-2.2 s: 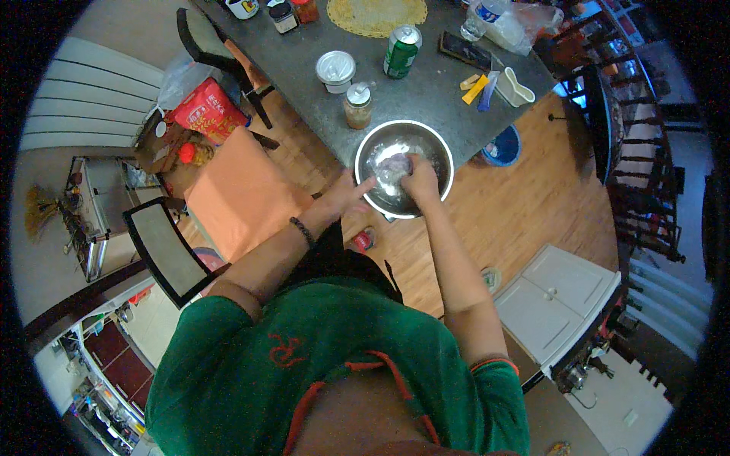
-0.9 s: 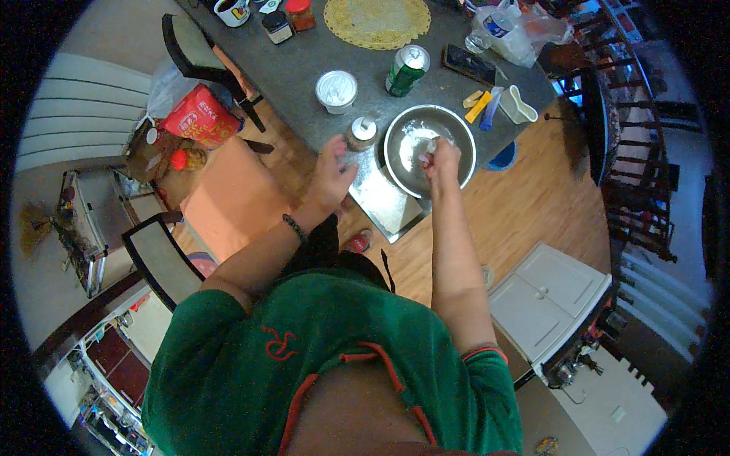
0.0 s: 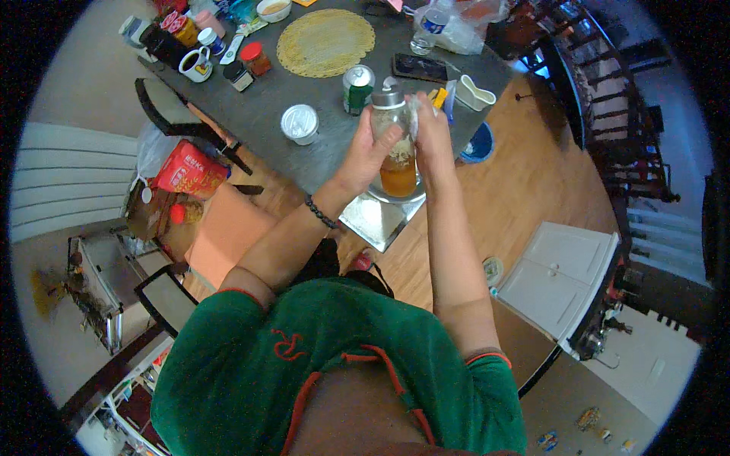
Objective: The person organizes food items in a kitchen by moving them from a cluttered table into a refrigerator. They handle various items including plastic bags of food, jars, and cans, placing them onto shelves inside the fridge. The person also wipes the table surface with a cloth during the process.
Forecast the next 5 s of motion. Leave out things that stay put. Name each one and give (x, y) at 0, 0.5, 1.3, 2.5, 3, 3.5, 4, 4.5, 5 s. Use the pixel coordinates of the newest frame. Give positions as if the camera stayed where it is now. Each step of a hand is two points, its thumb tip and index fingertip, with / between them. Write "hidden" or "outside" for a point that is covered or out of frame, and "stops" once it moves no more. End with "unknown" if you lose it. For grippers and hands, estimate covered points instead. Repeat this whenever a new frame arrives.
white and purple wiping cloth: (414, 116) (424, 162) (425, 158) (428, 160) (421, 172) (394, 153) (395, 123) (423, 104) (405, 127)
glass oil bottle with metal cap: (394, 142) (408, 131) (400, 121) (323, 76) stops
sauce jar with red lid: (255, 58) (255, 58) (255, 58) (255, 58) (246, 56) (371, 136) (383, 148) (400, 143) (386, 141)
left hand: (396, 123)/(388, 101) (398, 102)/(415, 108) (417, 130)/(405, 100) (302, 71)/(279, 46) (261, 57)/(237, 41) (386, 158)/(354, 102) (401, 162)/(384, 124) (410, 168)/(394, 120) (402, 160)/(391, 123)
right hand: (418, 99)/(398, 106) (408, 153)/(434, 121) (431, 135)/(414, 132) (446, 148)/(433, 150) (433, 160)/(421, 155) (391, 121)/(374, 119) (391, 121)/(392, 109) (403, 104)/(408, 106) (397, 131)/(412, 115)

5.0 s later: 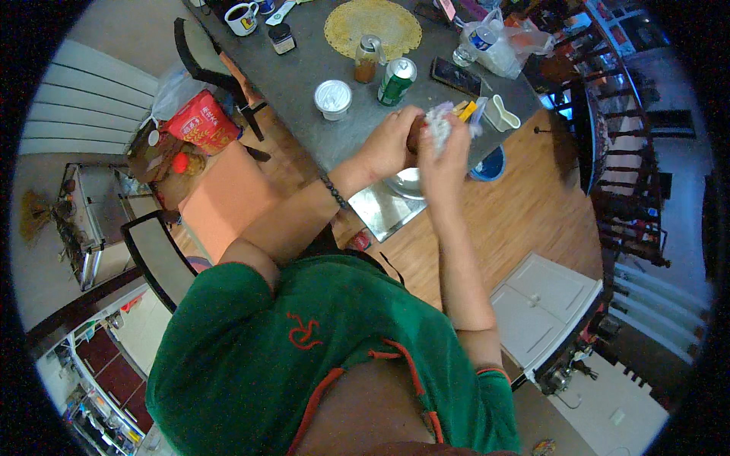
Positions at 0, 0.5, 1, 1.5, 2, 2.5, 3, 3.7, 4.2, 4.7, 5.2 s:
white and purple wiping cloth: (439, 124) (415, 116) (434, 125) (450, 132) (445, 130) (440, 144) (445, 165) (384, 92) (414, 156) (410, 145) (400, 66)
sauce jar with red lid: (416, 133) (402, 129) (411, 102) (415, 119) (358, 117) (364, 138) (361, 133) stops
square jar with black lid: (282, 38) (282, 38) (282, 38) (282, 38) (282, 38) (282, 38) (284, 38) (384, 128) (391, 138) (365, 120) (294, 80)
left hand: (427, 155)/(425, 117) (421, 146)/(414, 110) (423, 118)/(424, 94) (432, 140)/(416, 94) (374, 136)/(366, 101) (364, 152)/(363, 115) (297, 44)/(270, 33) (389, 143)/(386, 104) (403, 171)/(399, 122) (381, 144)/(362, 102) (311, 87)/(285, 73)
right hand: (432, 125)/(448, 115) (411, 112)/(422, 97) (433, 120)/(433, 109) (448, 121)/(439, 116) (443, 115)/(436, 118) (441, 137)/(436, 134) (459, 154)/(448, 145) (386, 86)/(387, 93) (417, 130)/(402, 128) (419, 122)/(405, 132) (401, 55)/(411, 62)

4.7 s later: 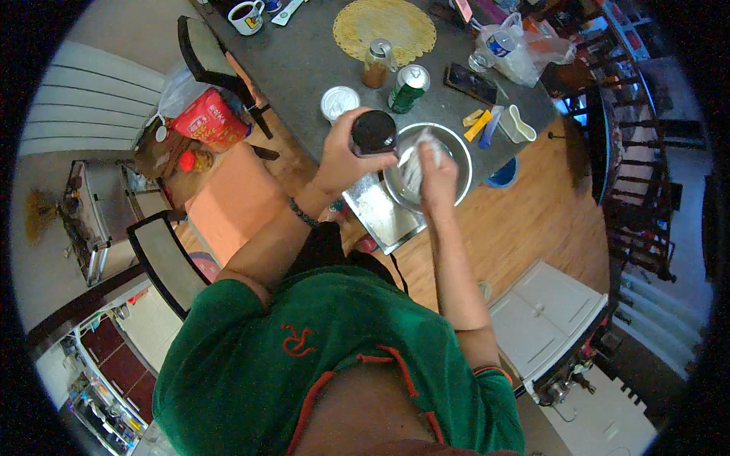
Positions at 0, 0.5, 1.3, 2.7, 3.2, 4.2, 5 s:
white and purple wiping cloth: (420, 162) (412, 73) (428, 113) hidden hidden hidden hidden
square jar with black lid: (373, 135) (297, 81) (288, 79) (471, 306) outside outside outside
green drink can: (408, 89) (408, 89) (407, 92) (426, 453) outside outside outside
left hand: (389, 160)/(370, 115) (317, 93)/(290, 77) (312, 92)/(289, 74) (454, 276)/(476, 257) (391, 436)/(417, 430) outside outside
right hand: (430, 138)/(415, 147) (414, 61)/(425, 68) (415, 119)/(436, 87) outside/(436, 451) outside outside outside

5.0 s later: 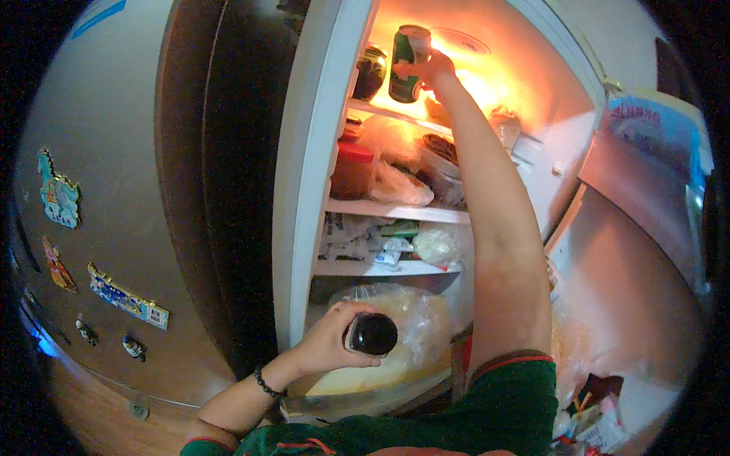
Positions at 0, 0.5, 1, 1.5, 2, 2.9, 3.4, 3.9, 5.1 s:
square jar with black lid: (371, 334) (366, 323) (357, 323) (360, 321) (359, 317) (371, 270) (423, 76) (377, 79) (384, 77)
green drink can: (409, 64) (401, 83) (416, 90) (411, 95) (407, 90) (392, 68) (392, 68) (392, 68) hidden
left hand: (376, 365)/(374, 312) (376, 351)/(368, 303) (370, 350)/(359, 302) (371, 350)/(360, 300) (371, 347)/(361, 297) (367, 309)/(333, 233) (359, 288)/(358, 299) (347, 285)/(354, 302) (371, 363)/(370, 312)
right hand: (394, 70)/(416, 57) (386, 67)/(394, 66) (384, 71)/(390, 78) (384, 83)/(392, 87) (388, 91)/(395, 91) (382, 287)/(355, 235) (419, 63)/(426, 53) (374, 70)/(383, 64) (465, 125)/(479, 114)

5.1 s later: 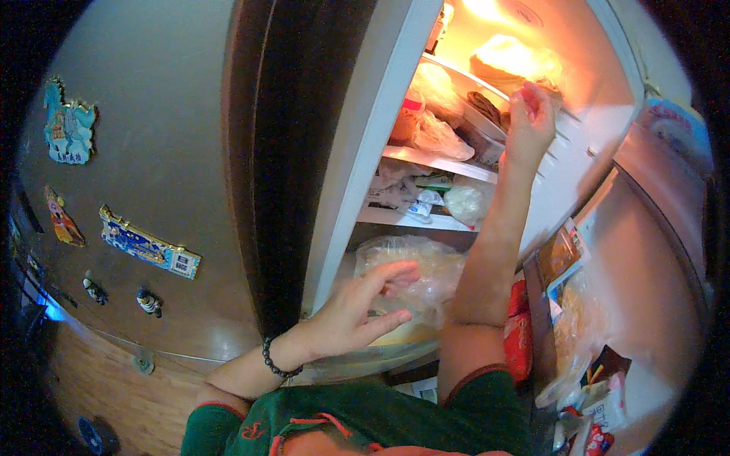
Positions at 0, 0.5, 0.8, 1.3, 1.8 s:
clear plastic bag of yellowish food: (510, 65) (502, 61) (494, 61) (496, 66) (494, 71)
left hand: (406, 315)/(410, 261) (383, 332)/(390, 294) (402, 306)/(410, 275) (398, 286)/(404, 262) (393, 290)/(402, 269)
right hand: (513, 89)/(526, 81) (485, 77)/(497, 57) (481, 75)/(487, 57) (482, 76)/(484, 55) (481, 79)/(480, 46)

